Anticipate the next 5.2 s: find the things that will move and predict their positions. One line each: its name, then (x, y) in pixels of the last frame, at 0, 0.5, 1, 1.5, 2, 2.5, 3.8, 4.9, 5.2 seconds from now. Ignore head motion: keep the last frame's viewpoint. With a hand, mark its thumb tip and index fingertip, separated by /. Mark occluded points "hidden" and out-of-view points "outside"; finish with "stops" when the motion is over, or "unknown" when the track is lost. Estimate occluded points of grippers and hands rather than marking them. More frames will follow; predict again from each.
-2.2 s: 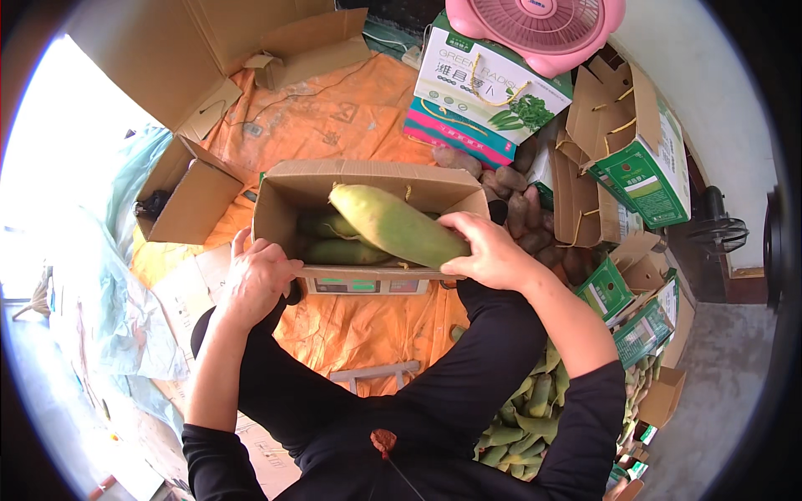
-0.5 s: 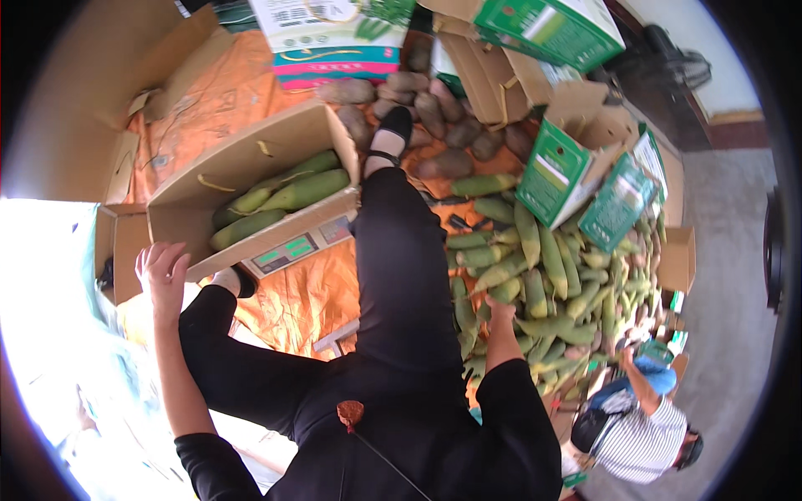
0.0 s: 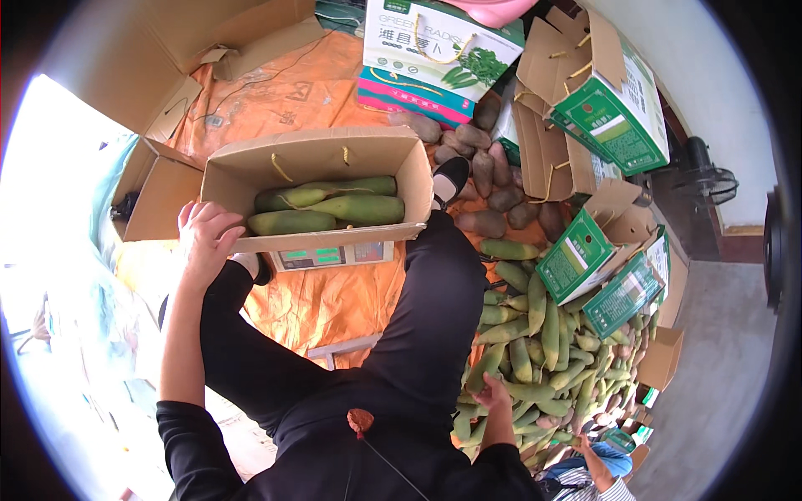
cardboard gift box with folded-in flaps: (316, 190) (316, 191) (311, 192) (314, 193) (314, 193) (314, 193) (313, 193) (302, 203) (305, 204)
green radish with long root: (486, 366) (528, 287) (375, 181) (356, 188) stops
green radish: hidden hidden hidden hidden hidden hidden (496, 325) (287, 188) (287, 188)
left hand: (237, 229)/(234, 219) (239, 235)/(235, 223) (235, 233)/(231, 223) (225, 225)/(224, 215) (222, 222)/(225, 216) (223, 218)/(226, 212) (235, 228)/(232, 217) (230, 223)/(227, 215) (229, 220)/(227, 213)
right hand: (487, 372)/(483, 372) (524, 329)/(530, 296) (424, 226)/(401, 174) (465, 187)/(467, 163) (446, 349)/(449, 344) (466, 351)/(468, 350) (480, 351)/(484, 345) (386, 177)/(391, 140) (496, 237)/(499, 221)

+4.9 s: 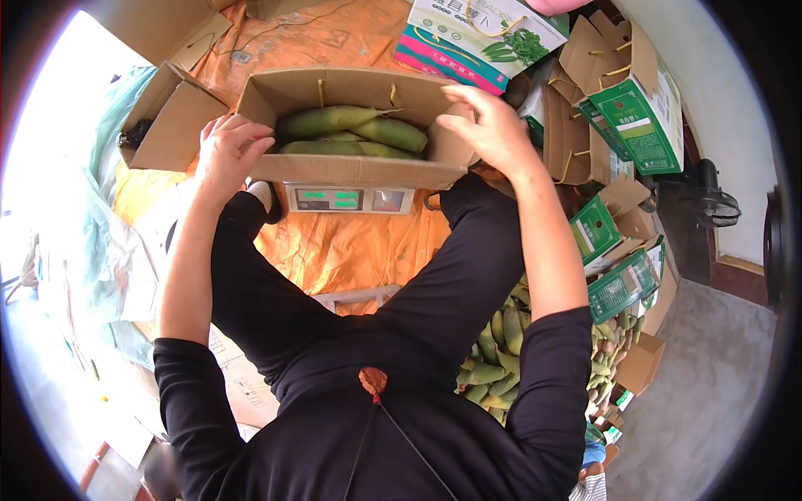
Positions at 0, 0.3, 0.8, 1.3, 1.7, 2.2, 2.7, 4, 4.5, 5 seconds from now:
cardboard gift box with folded-in flaps: (357, 129) (364, 128) (388, 133) (388, 133) (388, 133) (363, 124) (351, 126) (153, 266) (218, 402) (245, 375)
left hand: (268, 142)/(266, 134) (268, 139)/(267, 131) (266, 136)/(266, 128) (256, 138)/(258, 130) (256, 130)/(257, 115) (243, 133)/(222, 115) (257, 130)/(241, 138) (140, 319)/(141, 319) (228, 437)/(230, 443) (170, 404)/(165, 400)
right hand: (443, 121)/(451, 90) (522, 205)/(526, 191) (467, 304)/(461, 303) (453, 313)/(450, 311) (474, 302)/(472, 296) (520, 168)/(520, 171) (458, 134)/(477, 152) (208, 177)/(227, 164) (240, 350)/(248, 339) (167, 301)/(170, 297)

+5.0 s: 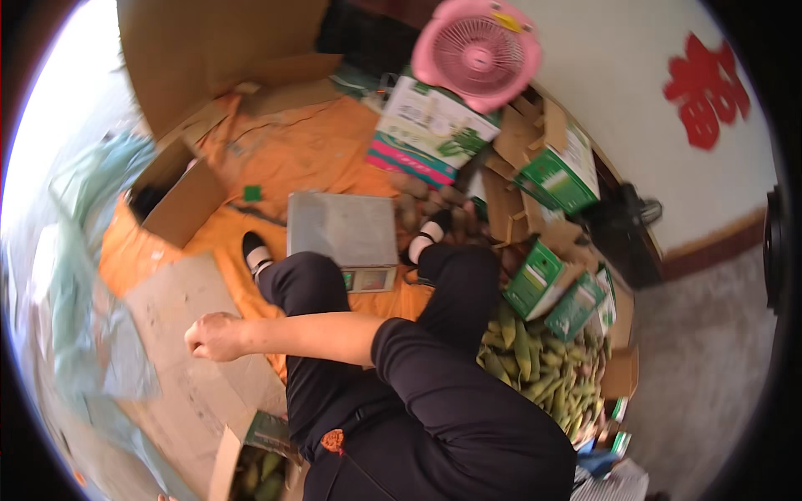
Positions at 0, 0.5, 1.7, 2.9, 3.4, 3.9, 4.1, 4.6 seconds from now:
green and white gift box with long flap: (576, 307) (576, 307) (581, 307) (594, 311) (607, 218) (426, 168) (396, 169) (371, 180)
left hand: (166, 485)/(160, 480) (188, 344)/(181, 331) (194, 318)/(195, 310) (231, 261)/(234, 253) (299, 229)/(306, 213) (370, 236)/(379, 203) (357, 225)/(358, 187) (301, 217)/(294, 188)
right hand: (200, 356)/(201, 354) (364, 209)/(362, 209) (595, 298)/(603, 288) (637, 307)/(635, 307) (687, 234)/(682, 225) (476, 145)/(472, 149) (406, 162)/(408, 162) (412, 219)/(409, 212)

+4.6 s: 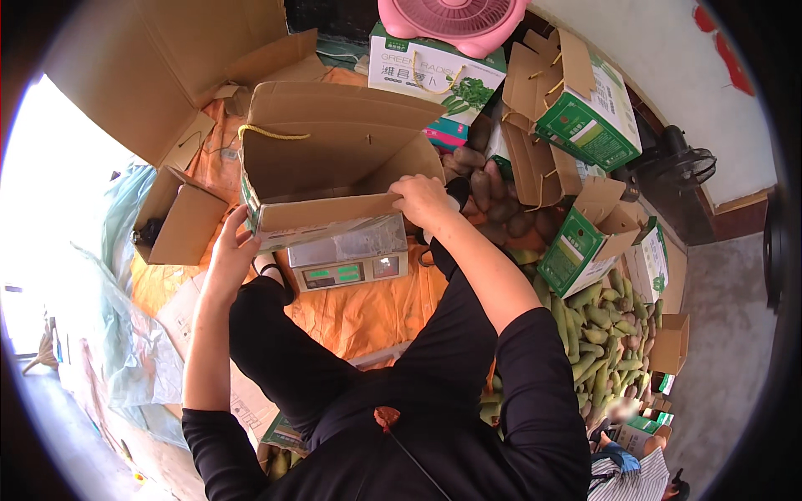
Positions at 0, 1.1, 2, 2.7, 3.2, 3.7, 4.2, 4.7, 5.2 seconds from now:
green and white gift box with long flap: (341, 169) (349, 194) (347, 189) (334, 198) (333, 198) (343, 196) (337, 199) (339, 198) (343, 205)
green radish: hidden hidden hidden hidden (479, 322) (493, 322) (458, 180) (380, 210) (380, 210)
left hand: (258, 237)/(249, 205) (301, 222)/(306, 223) (302, 241)/(301, 230) (313, 246)/(313, 231) (320, 250)/(319, 242) (329, 249)/(329, 242) (323, 252)/(323, 249) (325, 251)/(324, 246) (315, 250)/(315, 240)
right hand: (397, 204)/(392, 196) (393, 223)/(385, 225) (501, 217)/(500, 206) (495, 322)/(493, 326) (496, 313)/(492, 323) (494, 331)/(491, 328) (487, 211)/(478, 167) (375, 217)/(369, 201) (511, 261)/(518, 247)

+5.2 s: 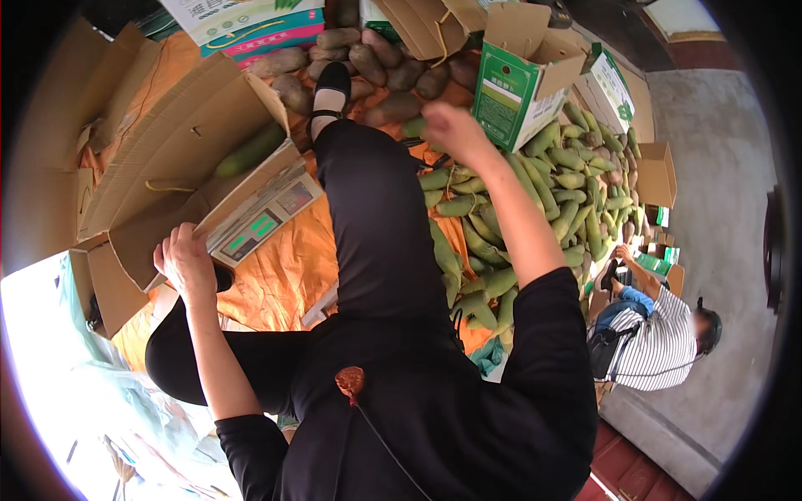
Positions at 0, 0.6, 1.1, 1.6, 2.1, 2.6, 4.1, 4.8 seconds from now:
green radish: (445, 254) (445, 254) (447, 212) (448, 153) (128, 155) (170, 222) (203, 203) (203, 203)
green radish: hidden hidden hidden hidden hidden hidden (473, 293) (492, 133)
left hand: (200, 238)/(193, 229) (203, 236)/(196, 226) (216, 224)/(212, 220) (207, 232)/(206, 229) (213, 232)/(208, 230) (210, 232)/(207, 232) (202, 238)/(196, 233) (208, 234)/(205, 228)
right hand: (425, 133)/(429, 113) (442, 254)/(457, 241) (453, 241)/(464, 235) (453, 182)/(463, 162) (192, 149)/(162, 104) (187, 217)/(173, 190) (468, 305)/(476, 288) (507, 156)/(520, 127)

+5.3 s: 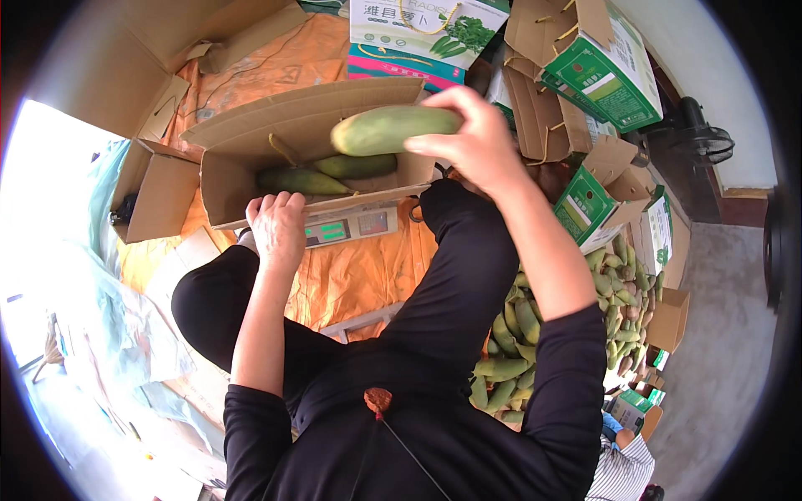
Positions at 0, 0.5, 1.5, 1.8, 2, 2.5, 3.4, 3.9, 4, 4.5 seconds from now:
green and white gift box with long flap: (316, 157) (314, 156) (337, 154) (316, 153) stops
green radish: (395, 129) (348, 189) (348, 189) (348, 189) (348, 189) (348, 189) (348, 189) hidden hidden hidden
green radish: hidden hidden (469, 355) (469, 344) (483, 335) (557, 199) (287, 171) stops
right hand: (414, 143)/(426, 111) (433, 146)/(437, 120) (460, 362)/(471, 360) (456, 357)/(474, 350) (473, 343)/(490, 333) (560, 216)/(589, 182) (289, 175)/(286, 133) (511, 213)/(517, 202) (509, 250)/(513, 243) (453, 324)/(465, 319)

